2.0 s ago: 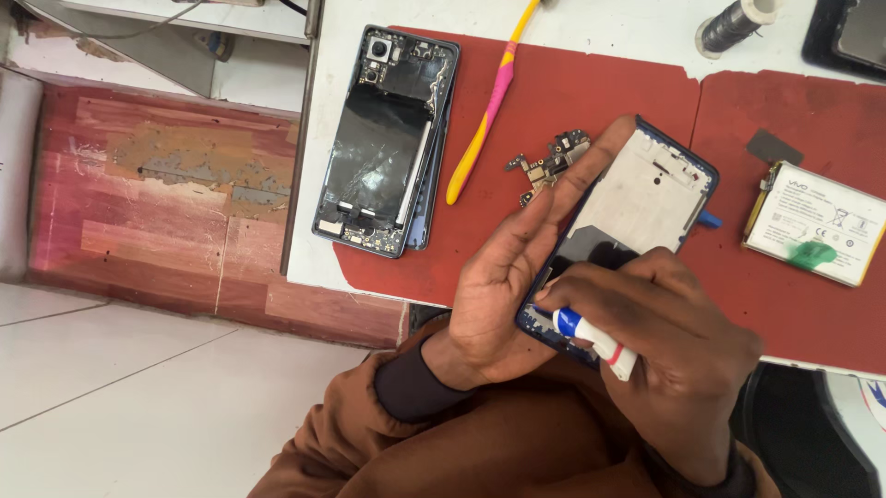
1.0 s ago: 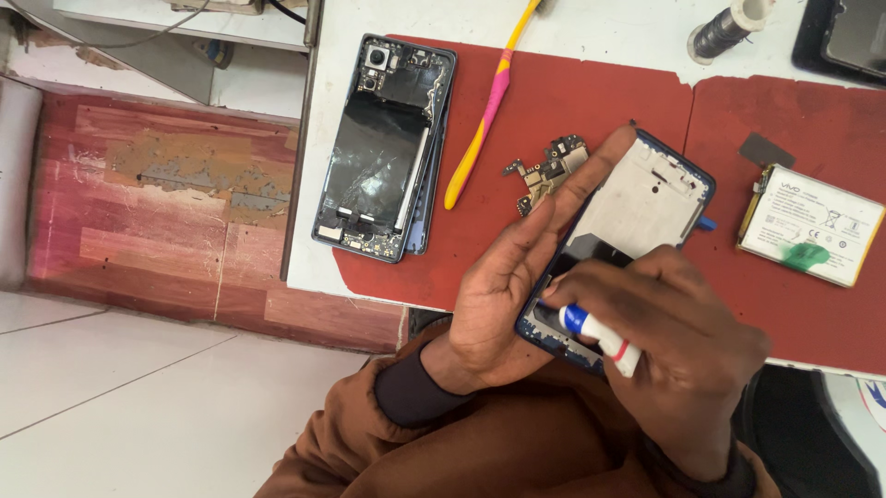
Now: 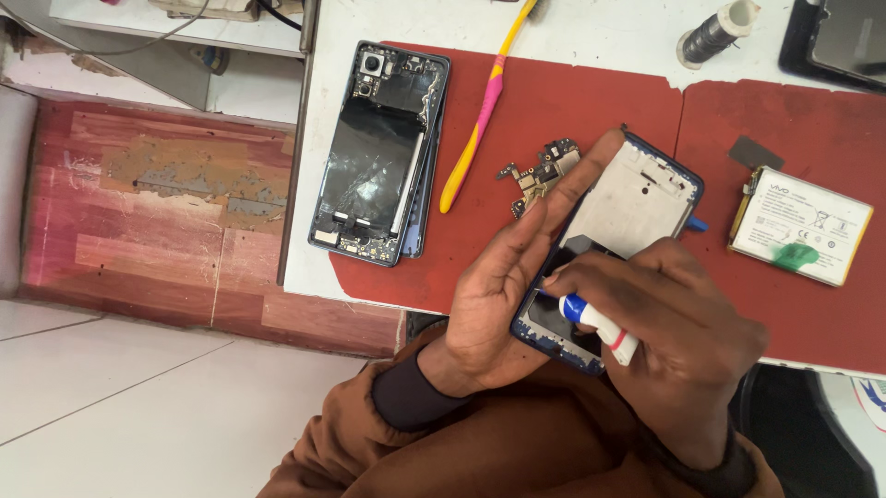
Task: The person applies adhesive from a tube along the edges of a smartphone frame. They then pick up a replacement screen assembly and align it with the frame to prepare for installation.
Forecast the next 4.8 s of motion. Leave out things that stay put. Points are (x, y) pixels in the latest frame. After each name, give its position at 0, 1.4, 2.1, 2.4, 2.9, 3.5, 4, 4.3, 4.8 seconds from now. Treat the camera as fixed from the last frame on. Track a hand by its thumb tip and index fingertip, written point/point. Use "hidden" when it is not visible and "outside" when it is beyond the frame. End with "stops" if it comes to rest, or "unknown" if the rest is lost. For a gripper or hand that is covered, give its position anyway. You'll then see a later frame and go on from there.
white adhesive tube with blue nozzle: (598, 324) (601, 325) (603, 317) (610, 310) (613, 310) (612, 303) (612, 301) (618, 295) (614, 303)
right hand: (593, 300)/(568, 259) (592, 303)/(573, 269) (588, 289)/(570, 261) (595, 286)/(576, 252) (602, 287)/(583, 254) (603, 285)/(581, 252) (603, 279)/(581, 249) (608, 282)/(588, 245) (610, 283)/(585, 242)

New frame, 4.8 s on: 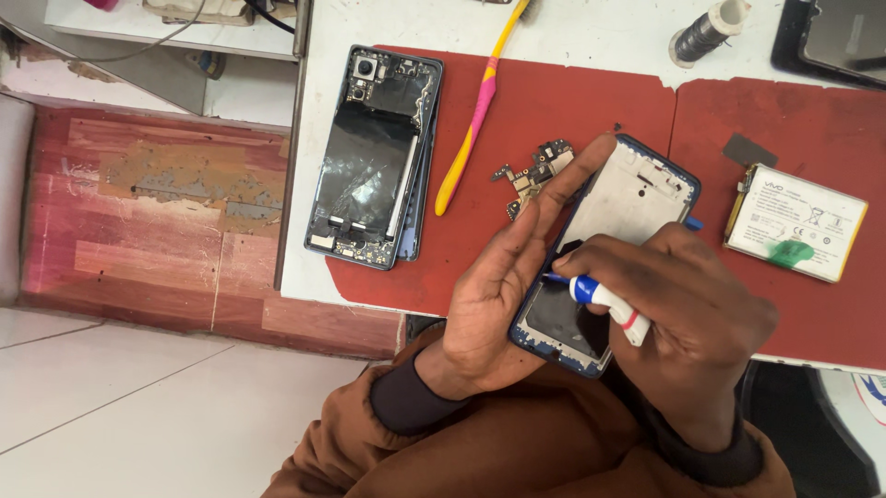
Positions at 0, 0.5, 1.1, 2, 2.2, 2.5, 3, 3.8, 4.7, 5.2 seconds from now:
white adhesive tube with blue nozzle: (609, 303) (614, 298) (615, 291) (621, 276) (618, 281) (624, 273) (624, 269) (631, 268) (632, 270) (639, 261)
right hand: (605, 283)/(579, 244) (606, 276)/(578, 242) (609, 272)/(583, 237) (613, 258)/(590, 225) (611, 266)/(591, 238) (621, 254)/(593, 224) (623, 254)/(599, 222) (630, 245)/(603, 220) (627, 254)/(603, 218) (634, 244)/(613, 217)

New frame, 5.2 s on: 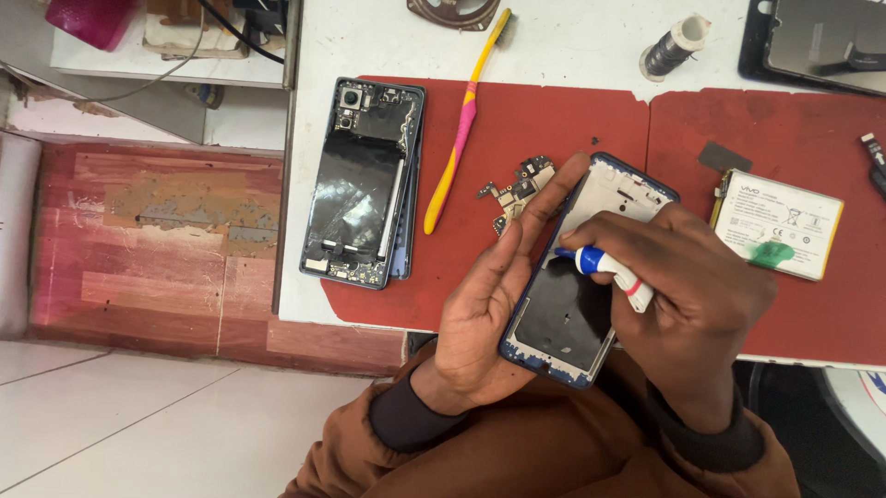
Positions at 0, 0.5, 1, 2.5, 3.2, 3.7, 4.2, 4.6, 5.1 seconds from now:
blue smartphone frame with silver plate: (590, 270) (588, 270) (590, 271) (592, 274) (592, 275) (593, 277) (595, 277) (598, 286) (624, 318)
white adhesive tube with blue nozzle: (615, 270) (618, 261) (617, 267) (634, 251) (632, 247) (632, 253) (628, 267) (720, 297) (859, 326)
left hand: (509, 215)/(583, 163) (512, 220)/(579, 166) (509, 224)/(578, 171) (517, 225)/(587, 173) (519, 227)/(585, 175) (521, 228)/(588, 175) (524, 231)/(586, 175) (524, 235)/(585, 176) (493, 234)/(616, 223)
right hand: (610, 253)/(586, 229) (611, 237)/(584, 215) (608, 247)/(585, 220) (630, 228)/(599, 205) (627, 231)/(606, 206) (629, 241)/(606, 208) (627, 247)/(600, 222) (677, 263)/(670, 255) (790, 274)/(782, 256)

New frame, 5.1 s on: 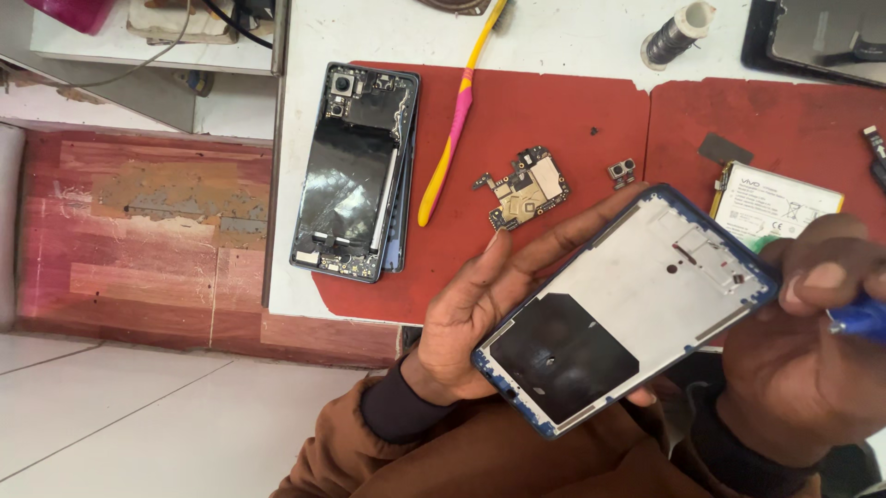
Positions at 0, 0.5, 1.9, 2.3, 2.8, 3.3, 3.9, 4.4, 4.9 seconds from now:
blue smartphone frame with silver plate: (626, 310) (565, 299) (570, 320) (566, 324) (569, 328) (567, 328) (568, 330) (556, 326) (544, 331)
white adhesive tube with blue nozzle: (867, 318) (793, 225) (783, 238) outside (885, 232) outside (856, 216) (758, 236) (702, 263)
left hand: (492, 223)/(618, 212) (515, 249)/(584, 175) (528, 229)/(617, 174) (527, 232)/(615, 176) (532, 239)/(620, 175) (529, 233)/(617, 174) (528, 241)/(620, 176) (522, 230)/(604, 165) (520, 224)/(591, 198)
right hand: (796, 265)/(789, 246) (816, 236)/(767, 221) (755, 246)/(744, 236) outside/(855, 256) (885, 220)/(878, 223) outside outside/(857, 200) (740, 226)/(715, 206) (685, 260)/(656, 218)

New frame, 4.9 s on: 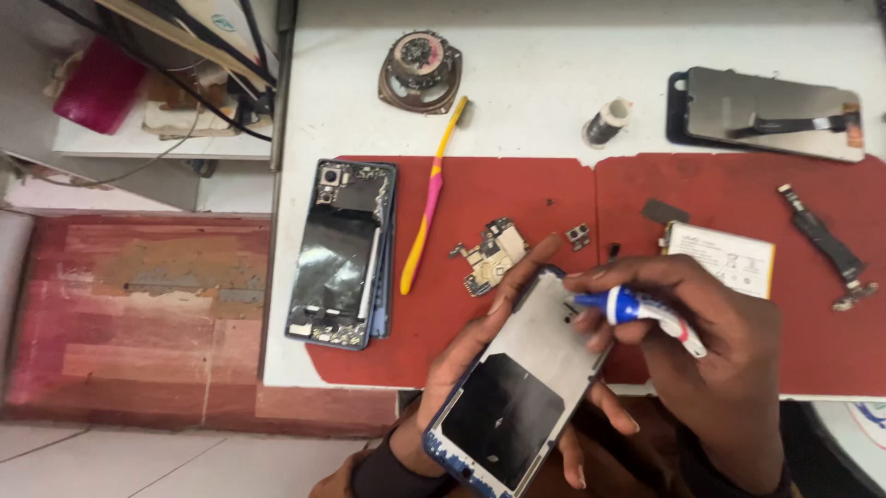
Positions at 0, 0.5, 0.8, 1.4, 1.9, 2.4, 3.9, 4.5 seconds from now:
white adhesive tube with blue nozzle: (648, 313) (598, 331) (577, 347) (568, 347) (566, 358) (570, 352) stops
left hand: (490, 287)/(552, 259) (476, 269)/(563, 257) (476, 277)/(565, 262) (480, 277)/(565, 271) stops
right hand: (635, 310)/(603, 276) (572, 328)/(557, 281) (547, 341)/(534, 297) (540, 335)/(530, 302) (544, 349)/(525, 312) (540, 342)/(531, 305) stops

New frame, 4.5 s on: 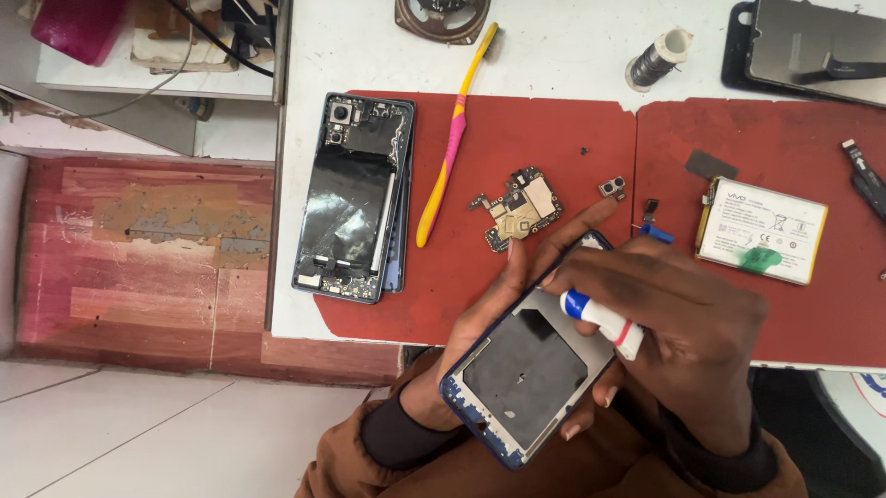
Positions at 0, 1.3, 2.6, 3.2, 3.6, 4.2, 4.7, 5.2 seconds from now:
white adhesive tube with blue nozzle: (601, 318) (605, 316) (607, 316) (614, 311) (611, 311) (611, 311) (615, 307) (618, 303)
right hand: (569, 308)/(562, 263) (572, 305)/(569, 264) (578, 304)/(574, 266) (583, 293)/(578, 256) (584, 294)/(585, 261) (589, 289)/(583, 258) (594, 292)/(590, 256) (600, 285)/(589, 251)

